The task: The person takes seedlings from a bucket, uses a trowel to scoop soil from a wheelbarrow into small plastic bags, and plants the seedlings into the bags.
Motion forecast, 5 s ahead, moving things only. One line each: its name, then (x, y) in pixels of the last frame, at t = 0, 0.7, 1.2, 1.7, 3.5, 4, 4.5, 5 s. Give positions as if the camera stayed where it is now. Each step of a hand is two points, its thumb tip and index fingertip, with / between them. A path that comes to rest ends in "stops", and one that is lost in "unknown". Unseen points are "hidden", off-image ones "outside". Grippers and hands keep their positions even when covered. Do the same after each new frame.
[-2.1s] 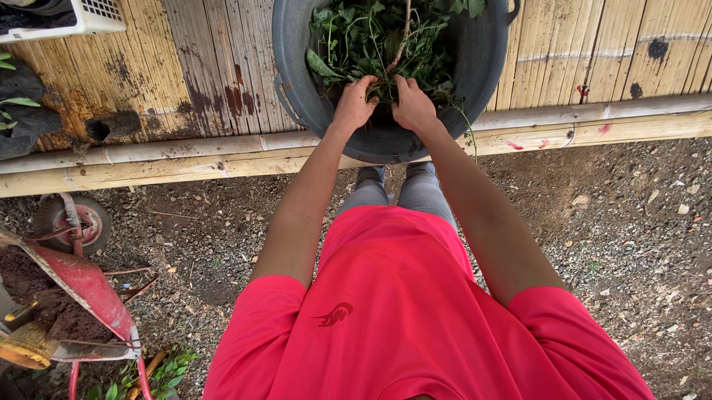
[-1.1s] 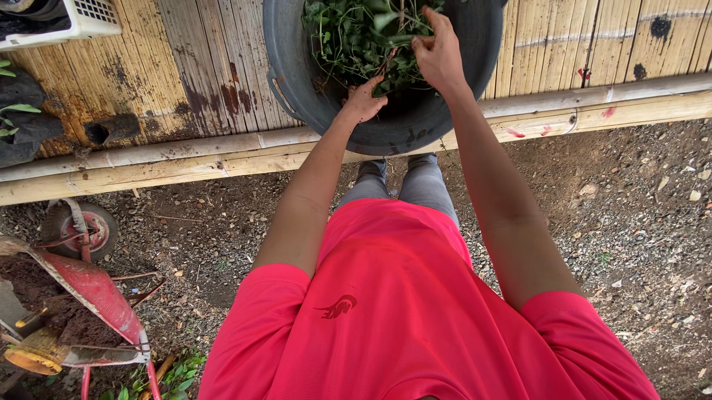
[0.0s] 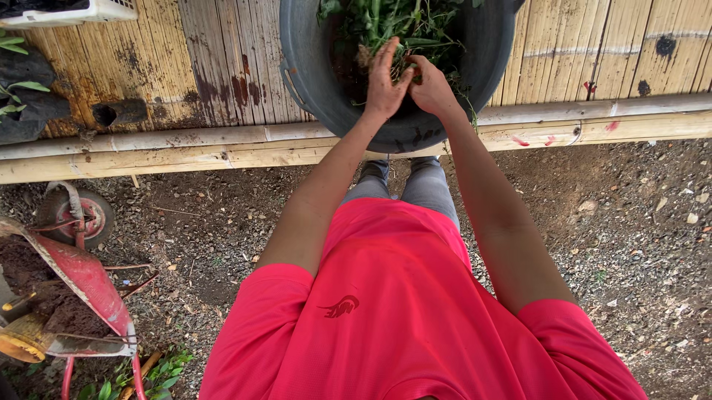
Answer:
bunch of leafy green seedlings: (400, 33) (408, 33) (405, 32) (430, 50) (438, 30) (381, 34) (381, 34) (381, 49)
left hand: (413, 70)/(395, 38) (421, 86)/(427, 66) (410, 87)/(415, 65) (355, 61)/(352, 56) (326, 37)/(335, 33) (337, 46)/(332, 37) (354, 87)/(333, 83) (371, 96)/(370, 93)
right hand: (406, 77)/(408, 56) (391, 91)/(396, 68) (400, 76)/(403, 78) (455, 70)/(448, 65) outside (435, 58)/(436, 51) (424, 82)/(435, 59) (425, 64)/(418, 65)

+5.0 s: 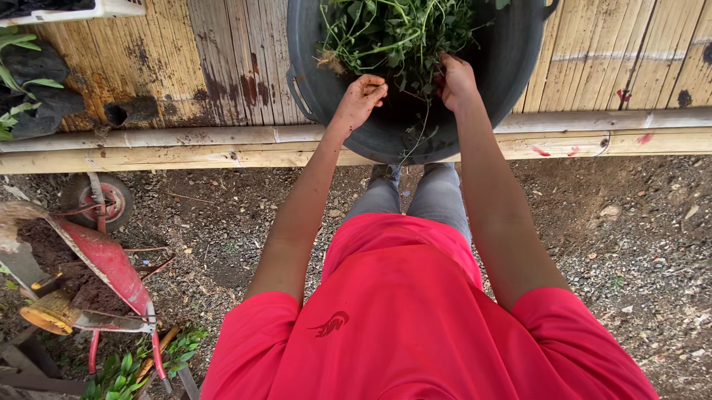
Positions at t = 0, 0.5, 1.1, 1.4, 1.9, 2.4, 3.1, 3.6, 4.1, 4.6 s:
bunch of leafy green seedlings: (395, 39) (406, 37) (394, 82) stops
left hand: (385, 85)/(384, 82) (395, 67)/(400, 65) (399, 15)/(398, 21) outside outside (419, 39)/(422, 30) (415, 40)/(417, 31) (408, 39)/(410, 13) (389, 35)/(393, 13) (344, 70)/(343, 52)
right hand: (444, 52)/(437, 54) (457, 47)/(450, 44) (444, 42)/(443, 20) (432, 34)/(429, 17) (422, 27)/(427, 21) (433, 23)/(442, 18) (427, 30)/(430, 16) (436, 29)/(439, 18) (409, 38)/(411, 22) (361, 58)/(355, 48)

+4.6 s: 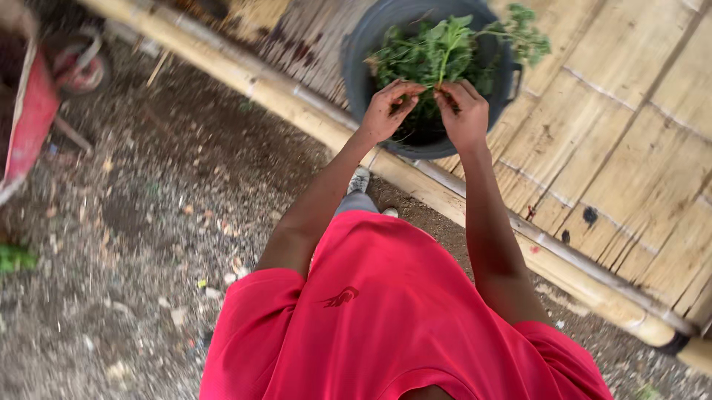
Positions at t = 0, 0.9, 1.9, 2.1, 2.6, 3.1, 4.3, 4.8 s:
single green seedling: (448, 47) (171, 119) outside outside outside (196, 25) (215, 27) (211, 34)
small black plastic planting bag: (211, 7) (211, 7) (211, 7) (211, 7) (211, 7) (211, 7) (192, 38) (199, 46)
left hand: (413, 99)/(420, 88) (191, 177)/(187, 166) (15, 112)/(3, 101) outside (101, 23)/(103, 3) (167, 43)/(174, 30) (188, 34)/(188, 26) (195, 41)/(197, 37)
right hand: (436, 95)/(438, 87) (207, 155)/(198, 150) (34, 92)/(28, 88) (24, 55)/(19, 49) (125, 36)/(129, 26) (167, 39)/(173, 35) (199, 46)/(205, 48) (203, 46)/(208, 48)

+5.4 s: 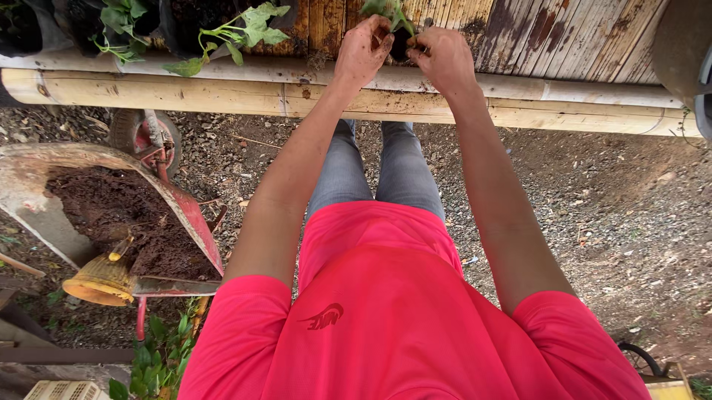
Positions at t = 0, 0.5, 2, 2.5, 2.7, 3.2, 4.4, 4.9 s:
single green seedling: (389, 13) (408, 14) (353, 8) (354, 28) (354, 30) (354, 30) (361, 35) (358, 36)
small black plastic planting bag: (400, 44) (396, 45) (390, 47) (390, 50) (390, 48) (388, 47) (388, 54) (384, 53)
left hand: (392, 36)/(390, 29) (390, 40)/(388, 31) (376, 52)/(379, 42) (377, 56)/(380, 42) (378, 54)/(380, 44) (378, 56)/(380, 43) (377, 61)/(379, 46) (373, 62)/(377, 48)
right hand: (413, 54)/(413, 43) (408, 51)/(411, 44) (393, 54)/(397, 49) (395, 56)/(396, 49) (394, 57)/(395, 51) (387, 62)/(391, 48) (396, 63)/(395, 54) (393, 63)/(391, 53)

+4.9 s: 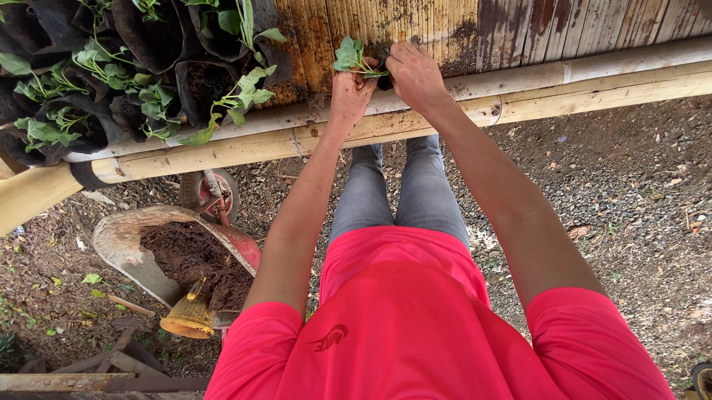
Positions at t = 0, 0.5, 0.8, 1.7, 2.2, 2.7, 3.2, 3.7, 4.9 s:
single green seedling: (355, 59) (355, 56) (355, 37) (346, 52) (347, 46) (346, 45) (349, 46) (340, 64) (363, 50)
small black plastic planting bag: (383, 68) (381, 70) (383, 69) (385, 73) (385, 71) (382, 70) (387, 68) (376, 81) (371, 95)
left hand: (375, 79)/(377, 64) (373, 78)/(372, 65) (370, 72)/(367, 65) (371, 93)/(373, 66) (369, 87)/(375, 77) (368, 86)/(374, 73) (374, 88)/(363, 80) (366, 90)/(364, 88) (358, 93)/(358, 89)
right hand: (399, 73)/(394, 64) (395, 70)/(391, 63) (392, 79)/(394, 65) (398, 81)/(391, 48) (401, 79)/(390, 59) (400, 79)/(387, 64) (389, 92)/(396, 60) (396, 82)/(403, 81) (384, 80)/(392, 73)

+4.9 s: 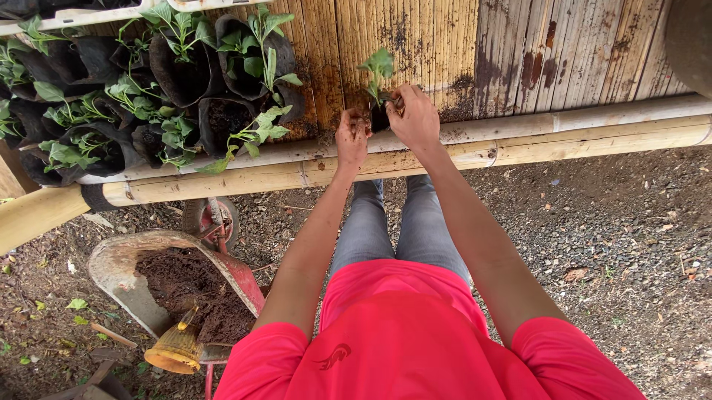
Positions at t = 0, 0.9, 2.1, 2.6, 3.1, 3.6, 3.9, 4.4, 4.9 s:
single green seedling: (377, 72) outside stops
small black plastic planting bag: (379, 114) (615, 127) (615, 127) (615, 127) hidden hidden hidden hidden hidden
yellow-handled trowel: (188, 318) (188, 318) (188, 318) (188, 318) (188, 318) (188, 318) (188, 318) (276, 322) hidden
left hand: (363, 116)/(363, 113) (417, 76)/(414, 34) (396, 179)/(367, 153) (378, 326)/(351, 318) (316, 399)/(298, 398) outside (276, 383)/(265, 380) (278, 374)/(268, 370) (281, 356)/(281, 356)
right hand: (390, 104)/(397, 99) (445, 53)/outside (448, 130)/(418, 93) (361, 303)/(329, 300) (301, 376)/(277, 375) (260, 385)/(241, 385) (264, 372)/(250, 369) (271, 328)/(266, 324) (279, 311)/(283, 303)

